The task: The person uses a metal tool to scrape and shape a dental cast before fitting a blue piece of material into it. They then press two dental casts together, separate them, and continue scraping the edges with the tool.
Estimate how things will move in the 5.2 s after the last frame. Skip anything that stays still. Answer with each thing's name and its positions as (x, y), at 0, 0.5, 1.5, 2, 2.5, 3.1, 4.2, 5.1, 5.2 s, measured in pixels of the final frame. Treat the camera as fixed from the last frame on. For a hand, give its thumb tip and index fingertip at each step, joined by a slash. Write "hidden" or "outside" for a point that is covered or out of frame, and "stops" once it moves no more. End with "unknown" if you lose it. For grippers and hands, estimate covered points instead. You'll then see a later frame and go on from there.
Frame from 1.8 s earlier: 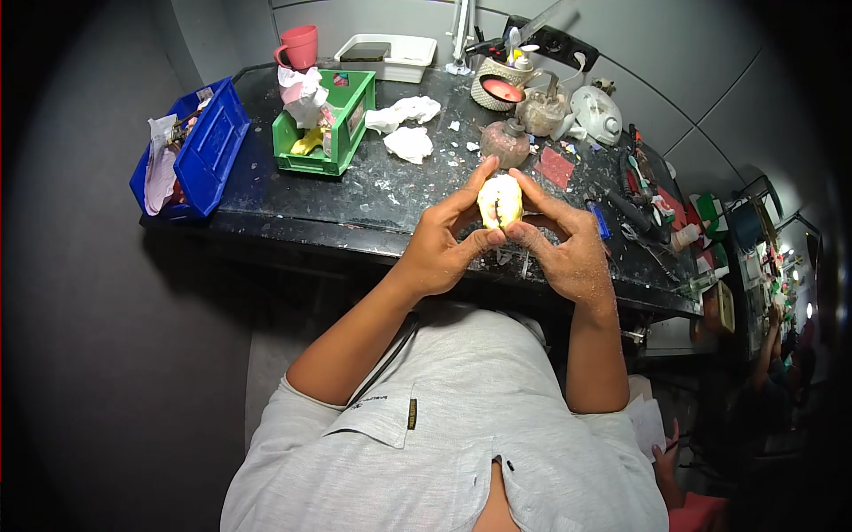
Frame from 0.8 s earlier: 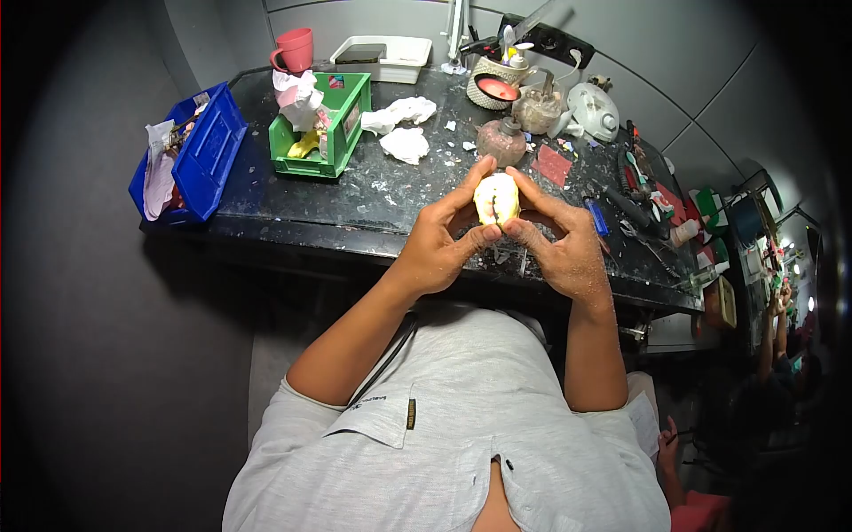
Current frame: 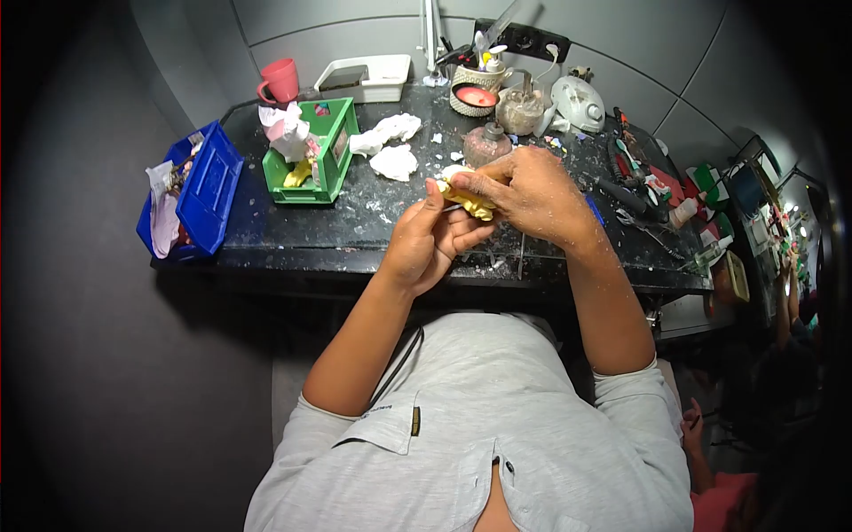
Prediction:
yellow upper dental cast: (465, 178) (473, 193) (480, 186) (479, 186) (480, 186) (480, 191) stops
left hand: (427, 179)/(477, 188) (422, 177)/(475, 184) (461, 198)/(462, 165) (467, 203)/(459, 161) unknown
right hand: (457, 177)/(479, 192) (450, 176)/(488, 191) (478, 197)/(473, 175) (480, 196)/(476, 173) (478, 191)/(474, 178) (480, 202)/(477, 175) (481, 209)/(482, 174) stops

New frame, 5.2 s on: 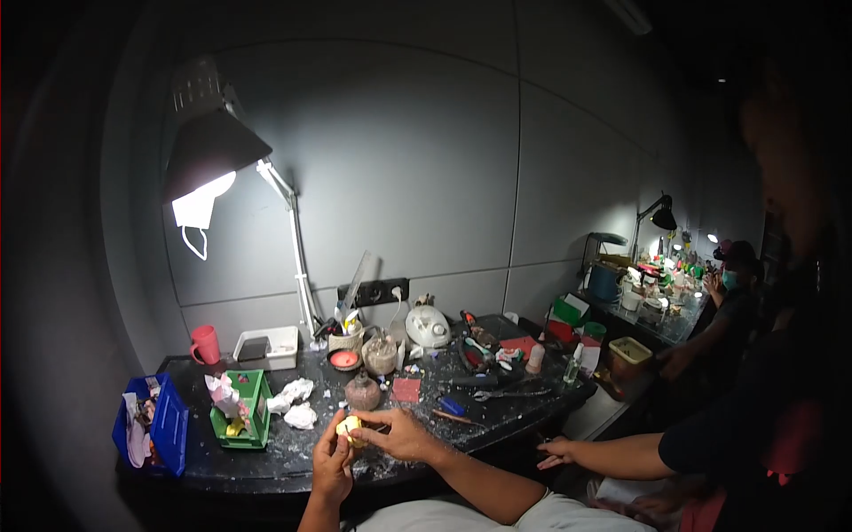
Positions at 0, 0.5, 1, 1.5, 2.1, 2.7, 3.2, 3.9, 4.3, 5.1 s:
yellow upper dental cast: (354, 426) (349, 426) (351, 429) (354, 429) (353, 427) (351, 426) (351, 426) (353, 425) (350, 422) (395, 394)
left hand: (343, 435)/(342, 413) (351, 443)/(338, 408) (359, 450)/(338, 409) (363, 449)/(338, 410) (367, 448)/(339, 409) (362, 446)/(339, 409) (358, 444)/(343, 411) (356, 441)/(343, 412) (351, 437)/(341, 411) (306, 425)/(338, 410)
right hand: (355, 434)/(355, 414) (360, 444)/(353, 412) (365, 449)/(356, 413) (368, 445)/(358, 412) (367, 444)/(358, 411) (365, 445)/(355, 411) (363, 444)/(354, 412) (365, 443)/(355, 411) (359, 437)/(353, 410) (415, 379)/(403, 386)

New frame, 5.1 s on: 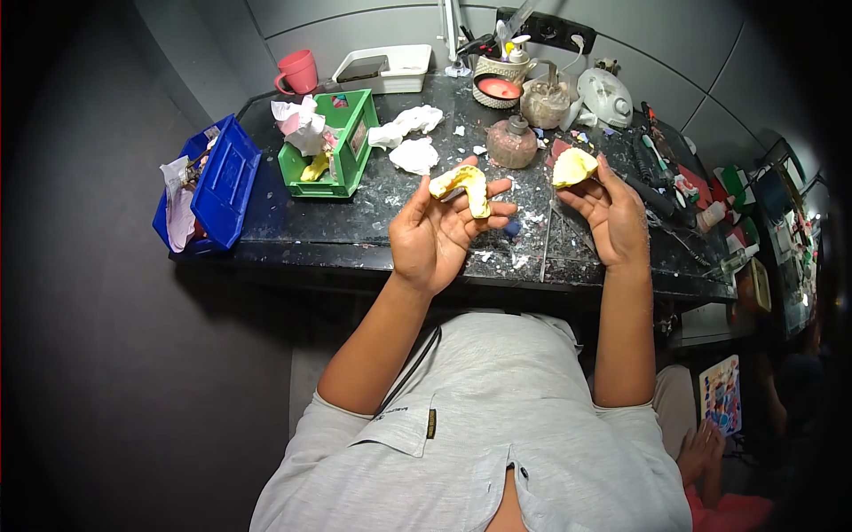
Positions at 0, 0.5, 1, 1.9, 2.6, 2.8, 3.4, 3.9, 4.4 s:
yellow horseshoe-shaped lower dental cast: (463, 184) (462, 187) (468, 185) (462, 188) (465, 203) (477, 191) stops
yellow upper dental cast: (574, 168) (546, 191) (531, 220) stops
dark rotary grinding handpiece: (656, 199) (656, 199) (656, 194) (647, 153) (640, 151) (637, 149) (526, 212) (517, 215) (517, 216)
left hand: (421, 174)/(476, 160) (418, 175)/(477, 157) (423, 175)/(469, 152) (417, 174)/(480, 168) (417, 173)/(485, 166) (423, 179)/(481, 165) (444, 197)/(481, 165) stops
right hand: (603, 157)/(577, 157) (554, 183)/(545, 177) (621, 179)/(628, 165) (634, 140)/(638, 136) (631, 136)/(632, 131) (625, 135)/(626, 128) (507, 212)/(496, 178) (503, 219)/(490, 186) (502, 221)/(491, 189)

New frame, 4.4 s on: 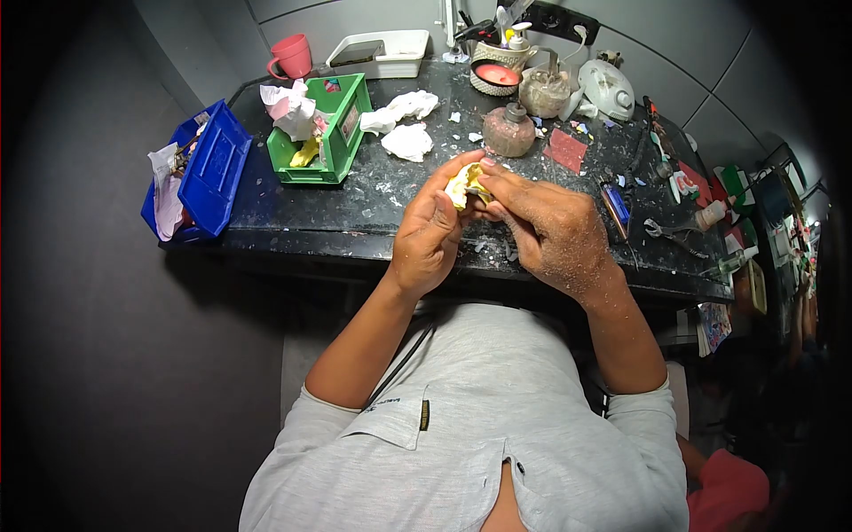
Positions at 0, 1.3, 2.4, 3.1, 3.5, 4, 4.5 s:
yellow upper dental cast: (527, 210) (527, 210) (527, 210) (525, 211) (526, 224) (580, 186) (507, 187)
dark rotary grinding handpiece: (513, 206) (513, 208) (593, 189) (602, 198) (609, 205) stops
left hand: (438, 190)/(478, 157) (440, 189)/(475, 157) (427, 180)/(469, 145) (427, 179)/(460, 141) (446, 184)/(460, 139) (481, 210)/(470, 144) (497, 220)/(478, 149)
right hand: (496, 211)/(486, 177) (496, 211)/(485, 176) (565, 170)/(571, 161) (533, 203)/(547, 189) (526, 224)/(543, 206) (598, 167)/(567, 161) (494, 221)/(509, 149)

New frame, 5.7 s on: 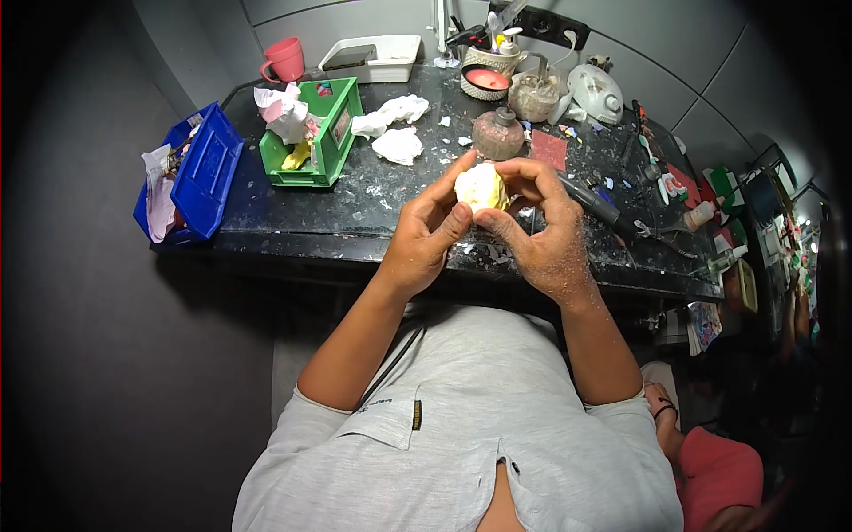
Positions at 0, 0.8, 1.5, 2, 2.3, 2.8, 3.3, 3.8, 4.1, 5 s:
yellow upper dental cast: (493, 188) (474, 181) (469, 179) (475, 176) (487, 177) (499, 200) stops
dark rotary grinding handpiece: (596, 206) (596, 206) (596, 206) (596, 206) (596, 206) (589, 199) (526, 219) (517, 222) stops
left hand: (473, 205)/(473, 156) (422, 172)/(485, 185) (415, 174)/(480, 184) (417, 172)/(484, 181) (427, 169)/(488, 188) (444, 185)/(474, 166) stops
right hand: (477, 214)/(499, 170) (468, 224)/(475, 160) (460, 231)/(469, 159) (479, 206)/(474, 160) (505, 161)/(488, 179) (568, 187)/(575, 177) (517, 209)/(488, 171) (513, 221)/(479, 180) stops

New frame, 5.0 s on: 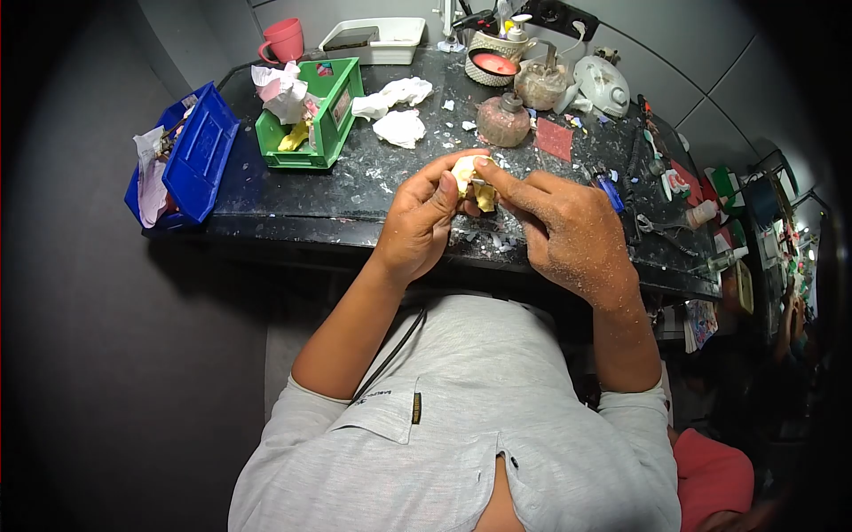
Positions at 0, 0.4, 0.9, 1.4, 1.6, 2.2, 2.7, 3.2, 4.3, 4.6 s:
yellow horseshoe-shaped lower dental cast: (470, 180) (470, 180) (471, 180) (471, 180) (471, 179) (475, 175) (468, 169) (452, 158) (469, 162) (468, 165)
yellow upper dental cast: (507, 187) (507, 187) (507, 187) (507, 187) (507, 187) (507, 187) (507, 187) (501, 169) stops
dark rotary grinding handpiece: (527, 211) (527, 212) (528, 212) (528, 211) (529, 211) (576, 165) (594, 179) (618, 202) stops
left hand: (448, 173)/(484, 156) (448, 172)/(484, 155) (447, 172)/(482, 156) (448, 172)/(484, 157) (448, 173)/(483, 155) (432, 160)/(484, 154) (417, 153)/(478, 149) (405, 152)/(454, 141) (482, 193)/(464, 134) (480, 193)/(464, 132)
right hand: (522, 214)/(484, 166) (522, 215)/(484, 164) (522, 213)/(483, 166) (519, 213)/(484, 167) (519, 212)/(485, 167) (548, 160)/(541, 128) (571, 166)/(578, 155) (494, 188)/(495, 176) (485, 199)/(488, 130) (484, 206)/(491, 131)

